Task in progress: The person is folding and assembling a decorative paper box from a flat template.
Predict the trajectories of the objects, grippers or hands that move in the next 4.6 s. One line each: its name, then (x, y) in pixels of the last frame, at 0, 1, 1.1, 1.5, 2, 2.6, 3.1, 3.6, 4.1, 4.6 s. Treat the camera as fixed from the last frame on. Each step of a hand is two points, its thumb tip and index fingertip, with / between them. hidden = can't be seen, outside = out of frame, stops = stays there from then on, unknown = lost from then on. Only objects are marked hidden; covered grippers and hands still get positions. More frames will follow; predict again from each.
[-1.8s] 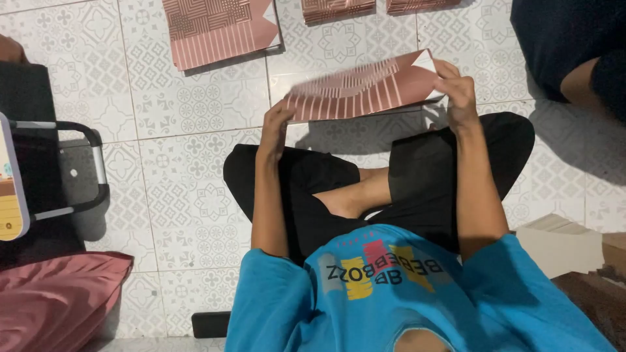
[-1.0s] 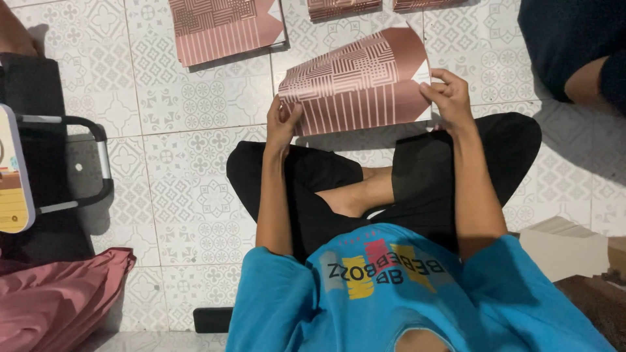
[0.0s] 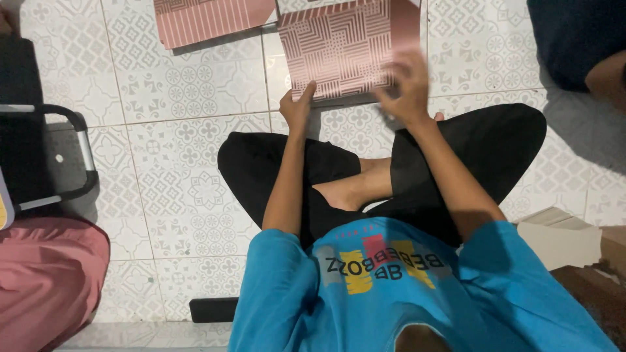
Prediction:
pink patterned paper box template: (348, 51) (353, 69) (354, 71) (356, 68) (355, 70) (358, 55) (355, 69) (354, 70) (351, 40) (351, 45)
left hand: (312, 85)/(309, 91) (352, 100)/(332, 74) (329, 94)/(307, 75) (311, 99)/(295, 85) (307, 95)/(304, 88) (310, 97)/(276, 68) (299, 91)/(304, 88) (296, 91)/(300, 85) (314, 83)/(292, 70) (310, 82)/(303, 83)
right hand: (371, 88)/(382, 70) (364, 92)/(365, 75) (385, 81)/(391, 60) (409, 80)/(418, 72) (412, 75)/(415, 63) (412, 78)/(447, 26) (419, 71)/(414, 66) (420, 66)/(415, 52) (413, 61)/(458, 21) (397, 67)/(410, 52)

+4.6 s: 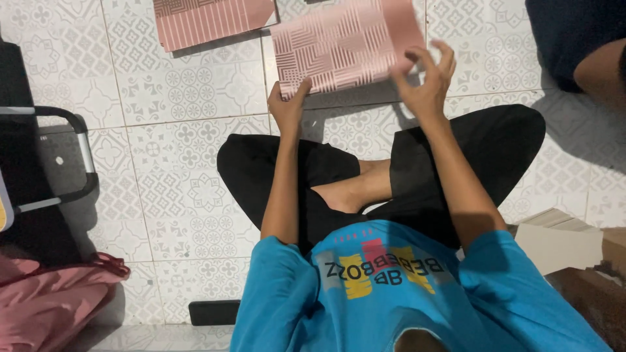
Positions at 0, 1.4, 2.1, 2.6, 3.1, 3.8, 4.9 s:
pink patterned paper box template: (347, 46) (363, 77) (356, 39) (347, 69) (340, 64) (342, 62) (359, 59)
left hand: (307, 82)/(299, 84) (347, 89)/(348, 81) (352, 92)/(354, 87) (348, 127)/(354, 117) (351, 126)/(354, 106) (345, 124)/(356, 106) (315, 125)/(324, 111)
right hand: (393, 68)/(406, 53) (366, 82)/(365, 80) (369, 89)/(366, 84) (362, 118)/(357, 114) (383, 118)/(378, 97) (413, 97)/(426, 81) (374, 121)/(354, 105)

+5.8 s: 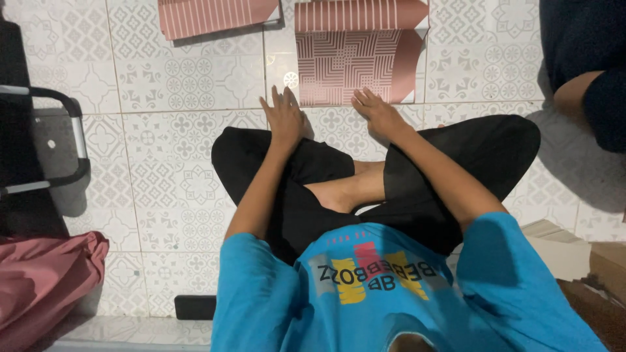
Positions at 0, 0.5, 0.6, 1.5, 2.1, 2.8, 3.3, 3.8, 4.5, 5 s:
pink patterned paper box template: (359, 53) (345, 72) (347, 70) (355, 67) (350, 65) (341, 60) (339, 63) stops
left hand: (298, 113)/(292, 99) (353, 115)/(345, 110) (355, 116)/(347, 110) (331, 109)/(333, 106) (307, 76)/(307, 70) (350, 71)/(335, 51) (373, 72)/(363, 48) (372, 71)/(361, 46) (369, 70)/(358, 45) (369, 72)/(358, 50)
right hand: (373, 116)/(351, 100) (362, 102)/(354, 90) (356, 92)/(345, 76) (372, 41)/(371, 18) (392, 72)/(399, 58) (377, 84)/(388, 68) (383, 73)/(387, 53) (389, 33)/(389, 0) (387, 69)/(393, 23) (387, 129)/(388, 74)

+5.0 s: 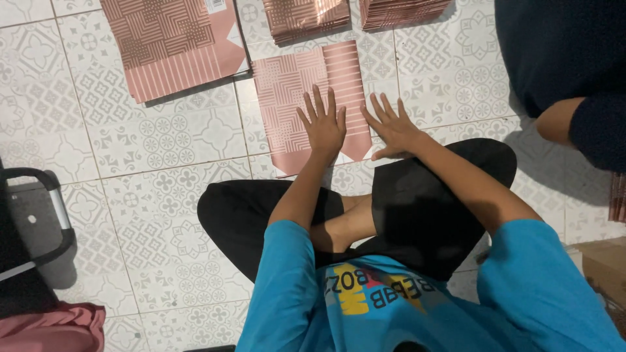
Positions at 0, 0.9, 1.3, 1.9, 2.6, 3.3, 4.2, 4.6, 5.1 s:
pink patterned paper box template: (312, 108) (338, 115) (329, 122) (333, 129) (339, 125) (334, 127) (336, 103) (334, 108) (334, 111)
left hand: (344, 109)/(331, 89) (306, 135)/(301, 130) (287, 148)/(290, 144) (296, 153)/(286, 141) (298, 159)/(294, 135) (303, 150)/(292, 139) (314, 122)/(293, 107) (313, 124)/(303, 118) (318, 129)/(315, 119)
right hand: (369, 164)/(363, 109) (384, 104)/(379, 103) (391, 104)/(387, 96) (363, 135)/(369, 118) (380, 120)/(385, 99) (363, 130)/(372, 106) (369, 107)/(390, 78) (353, 115)/(363, 104) (348, 125)/(350, 113)

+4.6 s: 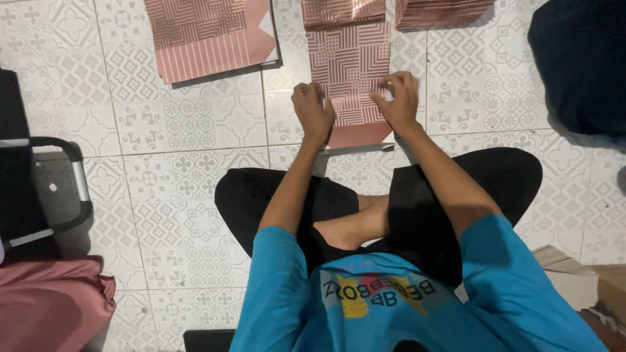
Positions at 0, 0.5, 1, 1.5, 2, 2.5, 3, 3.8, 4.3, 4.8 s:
pink patterned paper box template: (351, 86) (351, 89) (350, 83) (350, 84) (351, 93) (351, 102) (345, 101) (345, 100) (345, 93) (344, 93)
left hand: (329, 101)/(320, 94) (334, 107)/(331, 97) (334, 118)/(334, 110) (334, 153)/(333, 106) (332, 151)/(328, 125) (340, 156)/(325, 122) (317, 129)/(315, 117) (329, 151)/(320, 123) (369, 155)/(323, 118) (371, 153)/(325, 117)
right hand: (370, 95)/(380, 84) (364, 104)/(368, 91) (372, 128)/(366, 97) (369, 152)/(366, 100) (364, 147)/(365, 122) (330, 129)/(323, 104) (323, 64)/(326, 48) (369, 134)/(362, 117) (365, 131)/(359, 108) (363, 104)/(358, 81)

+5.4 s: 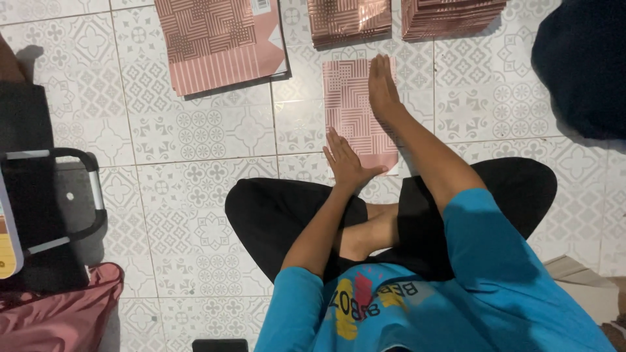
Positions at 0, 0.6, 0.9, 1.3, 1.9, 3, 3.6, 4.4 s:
pink patterned paper box template: (361, 115) (366, 117) (371, 121) (373, 97) (384, 153) (372, 134) (382, 137) (383, 138)
left hand: (387, 167)/(339, 135) (356, 151)/(327, 137) (346, 147)/(327, 124) (346, 150)/(288, 126) (373, 200)/(367, 192) (344, 174)/(353, 174) (357, 178)/(371, 164) (368, 176)/(380, 156)
right hand: (379, 77)/(377, 57) (385, 147)/(391, 120) (392, 135)/(392, 119) (413, 156)/(401, 147) (376, 219)/(397, 163) (415, 178)/(391, 175) (424, 165)/(397, 140) (415, 171)/(385, 132)

